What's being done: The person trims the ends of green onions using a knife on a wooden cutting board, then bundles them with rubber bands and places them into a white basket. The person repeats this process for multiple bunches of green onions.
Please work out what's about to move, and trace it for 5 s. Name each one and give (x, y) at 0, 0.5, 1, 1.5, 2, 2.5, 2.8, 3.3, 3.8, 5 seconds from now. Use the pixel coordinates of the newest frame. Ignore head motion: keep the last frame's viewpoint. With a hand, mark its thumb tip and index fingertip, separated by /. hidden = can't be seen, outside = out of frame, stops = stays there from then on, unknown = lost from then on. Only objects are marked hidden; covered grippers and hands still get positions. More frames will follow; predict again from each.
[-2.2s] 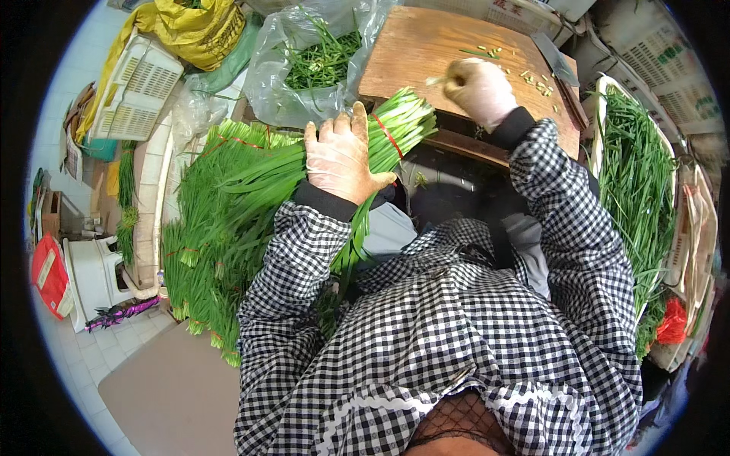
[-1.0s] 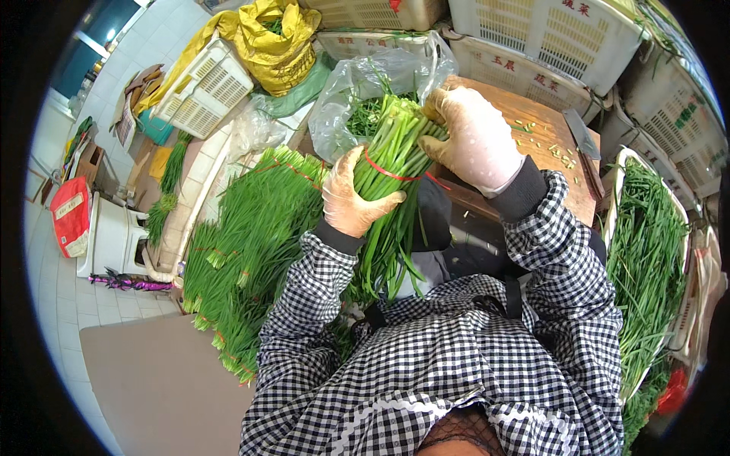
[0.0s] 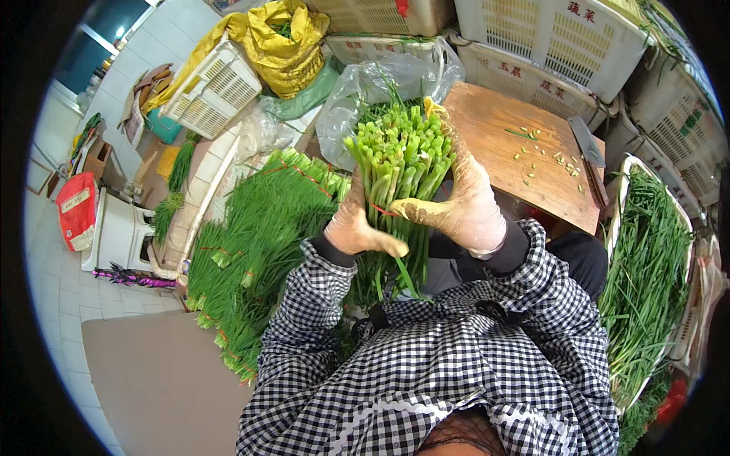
green onion bunch tied with red band: (397, 196) (389, 195) (388, 193) (398, 184) (403, 184) (408, 184) (409, 184) (411, 184) (414, 190) (412, 191)
left hand: (405, 247)/(370, 149) (401, 217)/(373, 149) (405, 208)/(383, 141) (420, 193)/(393, 140) (421, 196)/(394, 145) (428, 194)/(399, 147) (431, 195)/(399, 146) (432, 196)/(405, 147) (428, 200)/(399, 152) (431, 209)/(410, 147)
right hand: (396, 210)/(434, 111) (440, 196)/(422, 172) (483, 128)/(477, 122) (442, 151)/(451, 120) (457, 145)/(463, 133) (435, 153)/(439, 148) (439, 150)/(443, 144) (448, 147)/(456, 147) (532, 133)/(532, 120) (467, 172)/(459, 155)

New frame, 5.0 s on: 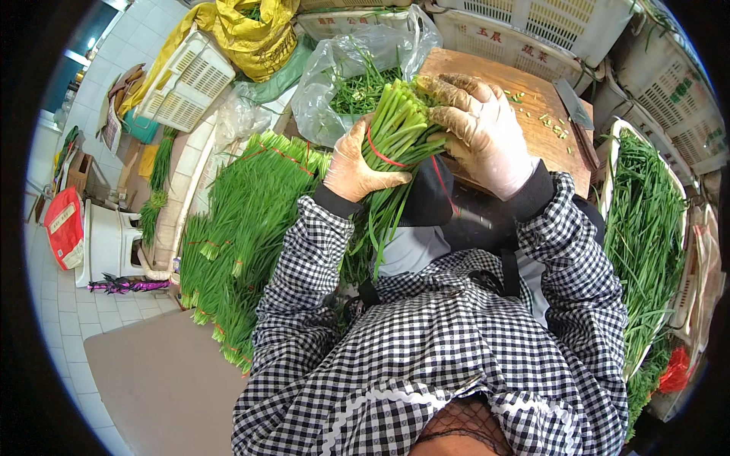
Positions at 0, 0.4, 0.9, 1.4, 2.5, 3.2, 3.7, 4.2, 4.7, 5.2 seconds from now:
green onion bunch tied with red band: (390, 160) (394, 161) (386, 158) (342, 197) (388, 197) (400, 197) (398, 194) (404, 193) (409, 185) (403, 185)
left hand: (411, 177)/(385, 115) (413, 180)/(385, 112) (409, 187)/(375, 110) (357, 219)/(316, 167) (402, 219)/(408, 170) (402, 219)/(418, 168) (399, 215)/(406, 156) (407, 216)/(416, 149) (415, 208)/(426, 144) (409, 203)/(416, 148)
right hand: (446, 135)/(437, 117) (461, 124)/(456, 106) (431, 141)/(426, 121) outside (453, 184)/(436, 180) (454, 190)/(429, 181) (496, 152)/(495, 150) (479, 182)/(477, 166) (484, 169)/(478, 160) (473, 196)/(473, 184)

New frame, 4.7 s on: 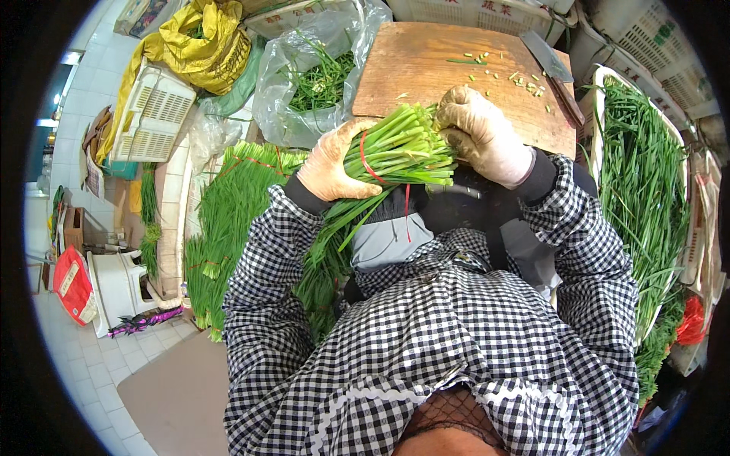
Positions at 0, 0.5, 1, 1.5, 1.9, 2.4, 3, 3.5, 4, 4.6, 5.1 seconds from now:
green onion bunch tied with red band: (367, 171) (361, 173) (354, 170) (354, 169) (352, 171) (331, 172) (268, 171) (200, 208) (212, 210) hidden hidden
left hand: (381, 193)/(380, 123) (374, 189)/(369, 130) (368, 184)/(354, 120) (371, 191)/(355, 125) (369, 189)/(351, 128) (372, 178)/(356, 128) (251, 173)/(214, 151) (176, 235)/(185, 236) (264, 207)/(265, 209) (451, 142)/(450, 112) (633, 206)/(636, 184)
right hand: (445, 137)/(435, 129) (438, 169)/(434, 156) (428, 162)/(418, 149) (420, 167)/(419, 149) (440, 138)/(442, 133) (445, 108)/(441, 97) (397, 17)/(399, 4) (427, 102)/(414, 88) (519, 111)/(518, 109) (679, 174)/(675, 169) (681, 230)/(681, 225)

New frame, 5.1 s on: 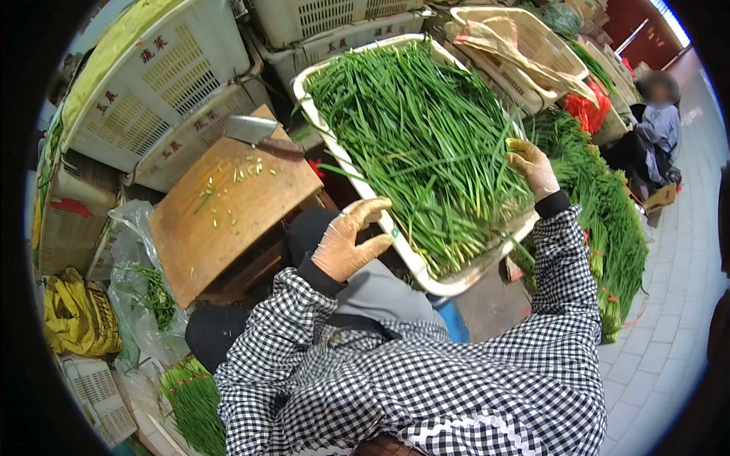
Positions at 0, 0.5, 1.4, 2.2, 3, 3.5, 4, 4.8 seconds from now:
loose bunch of green onions: hidden hidden hidden (460, 128) (472, 105) (477, 101) (465, 92) (374, 88)
left hand: (388, 240)/(385, 203) (340, 99)/(329, 87) (340, 114)/(336, 102) (467, 186)/(451, 182) (477, 138)/(477, 147) (483, 85)/(499, 107) (471, 102)/(484, 131) (387, 198)/(431, 146)
right hand: (507, 152)/(507, 141) (354, 37)/(384, 37) (347, 50)/(381, 42) (466, 180)/(503, 141) (504, 134)/(498, 138) (492, 112)/(495, 129) (490, 106)/(492, 120) (426, 214)/(477, 65)

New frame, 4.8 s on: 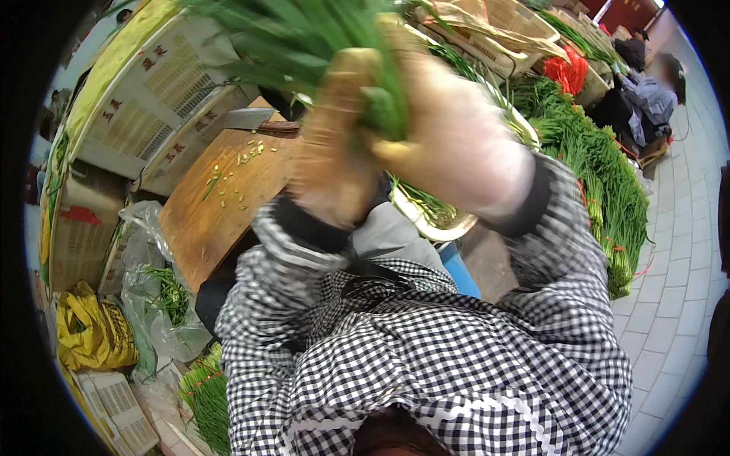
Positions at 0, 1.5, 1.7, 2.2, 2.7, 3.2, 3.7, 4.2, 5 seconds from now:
loose bunch of green onions: (342, 57) (176, 208) (129, 187) (141, 143) (124, 154) (134, 149) (143, 157) (149, 146) (150, 169)
left hand: (347, 94)/(370, 63) (194, 254)/(175, 226) (140, 224)/(111, 188) (136, 167)/(119, 142) (131, 175)/(108, 141) (94, 206)/(76, 192) (127, 178)/(106, 153) (120, 204)/(105, 201) (133, 157)/(111, 150)
right hand: (388, 131)/(397, 22) (183, 236)/(194, 186) (110, 232)/(111, 207) (124, 164)/(117, 164) (86, 176)/(86, 176) (75, 143)/(76, 136) (73, 170)/(73, 163) (77, 145)/(79, 132) (63, 208)/(59, 196)

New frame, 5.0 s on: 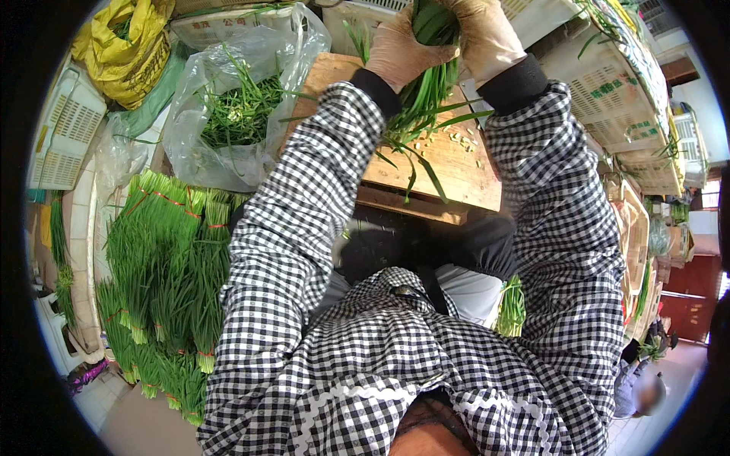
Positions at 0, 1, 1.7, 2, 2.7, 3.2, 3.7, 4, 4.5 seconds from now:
loose bunch of green onions: (431, 68) (398, 165) (382, 176) (325, 203) (245, 227) (249, 241) (251, 254) (244, 259) (241, 267)
left hand: (451, 54)/(440, 18) (403, 166)/(452, 180) (378, 256)/(380, 223) (288, 277)/(290, 223) (187, 270)/(190, 220) (198, 294)/(198, 259) (195, 289)/(203, 254) (201, 313)/(198, 285) (198, 304)/(197, 271)
right hand: outside (399, 190)/(383, 164) (397, 234)/(333, 223) (401, 156)/(384, 108) (407, 129)/(402, 134) (423, 123)/(422, 115) (296, 180)/(284, 170) (387, 35)/(368, 42) (275, 220)/(240, 197)

